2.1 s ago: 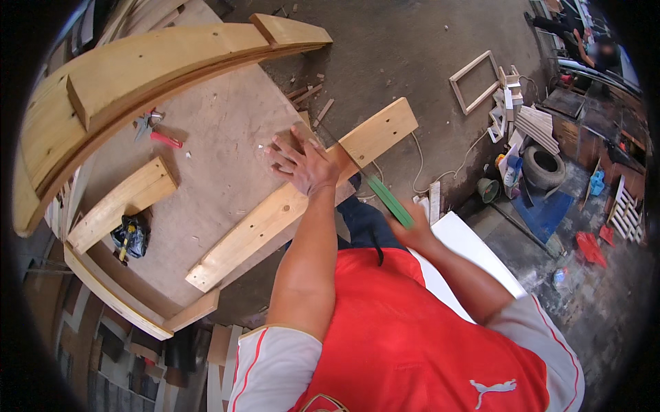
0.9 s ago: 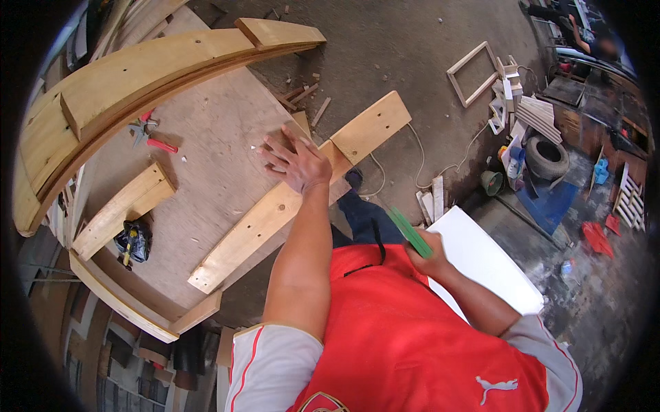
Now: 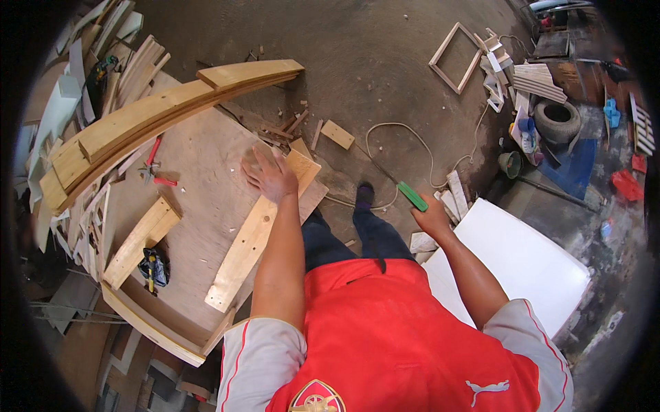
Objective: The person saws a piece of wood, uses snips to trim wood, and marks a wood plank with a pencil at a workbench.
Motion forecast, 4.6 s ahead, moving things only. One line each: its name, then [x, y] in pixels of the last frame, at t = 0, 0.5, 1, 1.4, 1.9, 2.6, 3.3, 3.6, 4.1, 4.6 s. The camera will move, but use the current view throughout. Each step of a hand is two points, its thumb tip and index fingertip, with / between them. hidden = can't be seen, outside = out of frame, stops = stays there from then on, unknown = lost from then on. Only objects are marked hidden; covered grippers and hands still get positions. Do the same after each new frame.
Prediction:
hand saw with green handle: [392, 179] [418, 208] [388, 196] [376, 213] [259, 189] [223, 173] [218, 177] stops
pale pine plank: [255, 232] [251, 229] [231, 224] [219, 232] [191, 250] [176, 264] [161, 264] [161, 265] [165, 274] [204, 309]
red-handled snips: [154, 170] [154, 170] [154, 170] [154, 170] [154, 170] [154, 170] [158, 168] [150, 170] [161, 194] [252, 262]
left hand: [281, 154]/[253, 147] [290, 199]/[270, 179] [245, 178]/[242, 182] [236, 182]/[231, 193] [182, 210]/[187, 225] [166, 225]/[176, 243] [152, 228]/[162, 249] [152, 232]/[162, 252] [149, 240]/[161, 261] [183, 273]/[196, 269]
right hand: [414, 209]/[418, 205] [429, 234]/[432, 231] [401, 227]/[407, 224] [385, 238]/[394, 236] [310, 227]/[308, 225] [271, 223]/[266, 208] [173, 172]/[161, 147] [161, 170]/[155, 157] [167, 211]/[174, 209] [245, 281]/[245, 264]

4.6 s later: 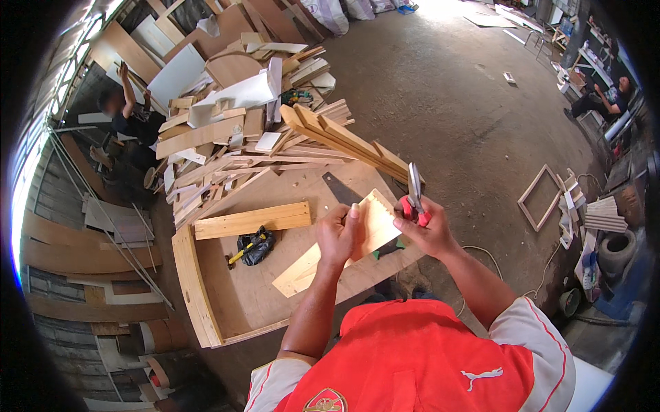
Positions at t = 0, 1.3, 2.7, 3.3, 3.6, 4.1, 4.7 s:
pale pine plank: [336, 246] [425, 347] [293, 393] [265, 339] [260, 309] stops
red-handled snips: [415, 201] [507, 326] [293, 380] [294, 267] [301, 263] stops
yellow-orange wooden board: [254, 219] [254, 219] [254, 219] [254, 219] [254, 219] [249, 206] [254, 208]
left hand: [357, 206]/[351, 221] [465, 315]/[455, 309] [266, 379]/[278, 374] [239, 300]/[256, 314] [238, 276]/[252, 294] [241, 281]/[255, 299] [236, 283]/[252, 299]
right hand: [396, 221]/[400, 213] [484, 338]/[515, 313] [293, 389]/[294, 369] [293, 278]/[299, 261] [289, 262]/[288, 239] [287, 206]/[270, 189] [269, 258]/[263, 254]

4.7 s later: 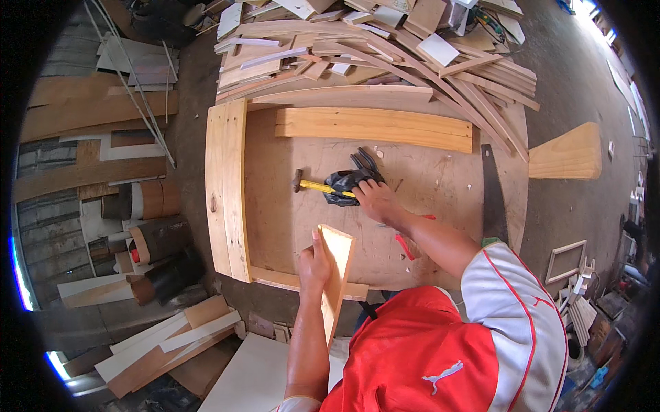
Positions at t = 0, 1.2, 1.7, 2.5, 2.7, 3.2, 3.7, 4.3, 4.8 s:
pale pine plank: [334, 280] [317, 303] [283, 334] [266, 339] [266, 343] [283, 342] [298, 330] [309, 332] [325, 312]
yellow-handled hammer: [332, 190] [437, 197] stops
black plastic bag: [348, 187] [453, 193] [459, 195] stops
left hand: [316, 233]/[324, 252] [295, 262]/[303, 273] [279, 291]/[292, 294] [275, 300]/[282, 298] [284, 302]/[288, 301] [312, 296]/[310, 297] [321, 277]/[319, 282] [334, 270]/[329, 278] [330, 264]/[325, 273]
right hand: [362, 200]/[356, 189] [455, 217]/[463, 199] [284, 291]/[287, 281] [279, 298]/[285, 292] [289, 299]/[294, 292] [315, 290]/[317, 286] [320, 267]/[324, 268] [342, 278]/[345, 273] [447, 250]/[449, 246]

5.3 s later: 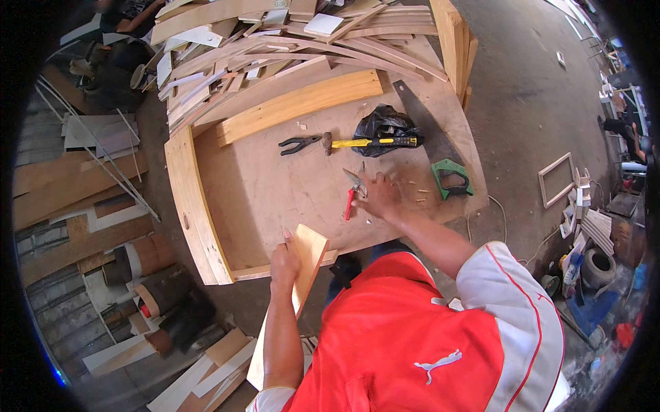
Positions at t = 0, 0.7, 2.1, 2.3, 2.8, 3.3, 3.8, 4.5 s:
pale pine plank: [295, 291] [291, 305] [331, 384] [310, 384] [247, 385] [235, 377] [212, 350] [197, 348]
red-handled snips: [358, 191] [377, 171] stops
left hand: [287, 233]/[288, 249] [271, 272]/[276, 274] [371, 364]/[362, 360] [345, 365]/[340, 360] [251, 369]/[258, 364] [225, 363]/[238, 359] [191, 339]/[208, 337] [168, 341]/[184, 345]
right hand: [356, 202]/[364, 181] [374, 235]/[373, 217] [379, 364]/[383, 360] [355, 365]/[359, 364] [260, 363]/[266, 362] [231, 358]/[236, 354] [207, 336]/[207, 331] [220, 359]/[210, 340]

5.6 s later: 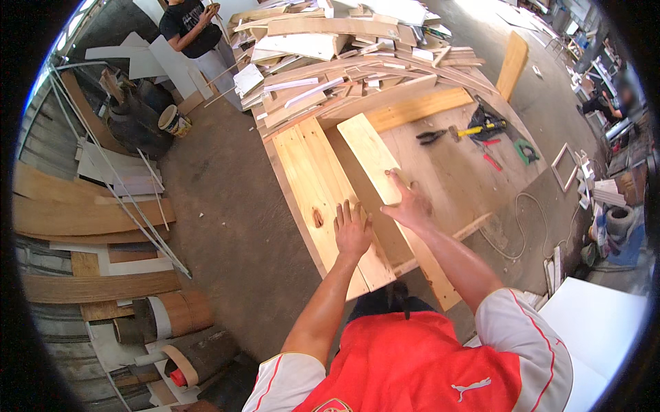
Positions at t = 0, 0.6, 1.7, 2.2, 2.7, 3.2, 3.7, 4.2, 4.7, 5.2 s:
pale pine plank: [397, 201] [374, 185] [370, 184] [370, 184] [368, 186] [369, 192] [374, 196] [369, 195] [371, 191] [364, 181]
left hand: [370, 218]/[357, 202] [368, 207]/[352, 191] [372, 210]/[357, 190] [373, 210]/[358, 189] [372, 208]/[356, 188] [368, 207]/[352, 188] [387, 235]/[377, 214] [388, 236]/[377, 215] unknown
right hand: [387, 212]/[393, 172] [354, 178]/[362, 148] [348, 169]/[356, 147] [354, 175]/[362, 149] [381, 203]/[388, 183] [376, 200]/[382, 180] [406, 280]/[401, 250] [394, 279]/[393, 250] [395, 281]/[394, 251] [386, 230]/[402, 215]

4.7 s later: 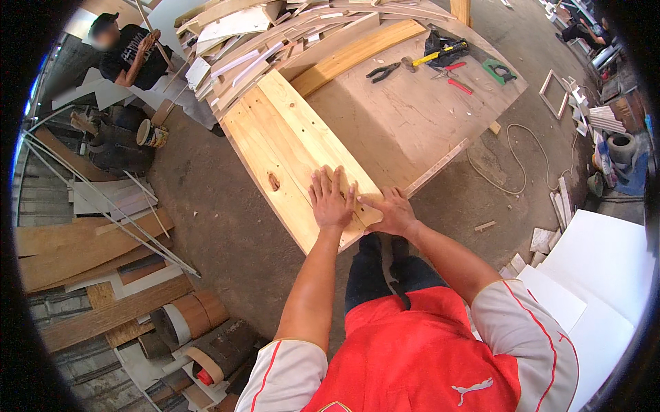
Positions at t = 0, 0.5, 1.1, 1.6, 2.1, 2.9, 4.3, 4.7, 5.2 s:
pale pine plank: [324, 142] [318, 134] [320, 133] [321, 139] [318, 143] [315, 152] [319, 159] [321, 169] [319, 173]
right hand: [370, 233]/[362, 200] [350, 180]/[366, 161] [340, 168]/[362, 153] [338, 174]/[360, 161] [337, 169]/[359, 158] [411, 69]/[435, 62] [401, 235]/[402, 238] [403, 242]/[401, 244] [408, 225]/[424, 237]

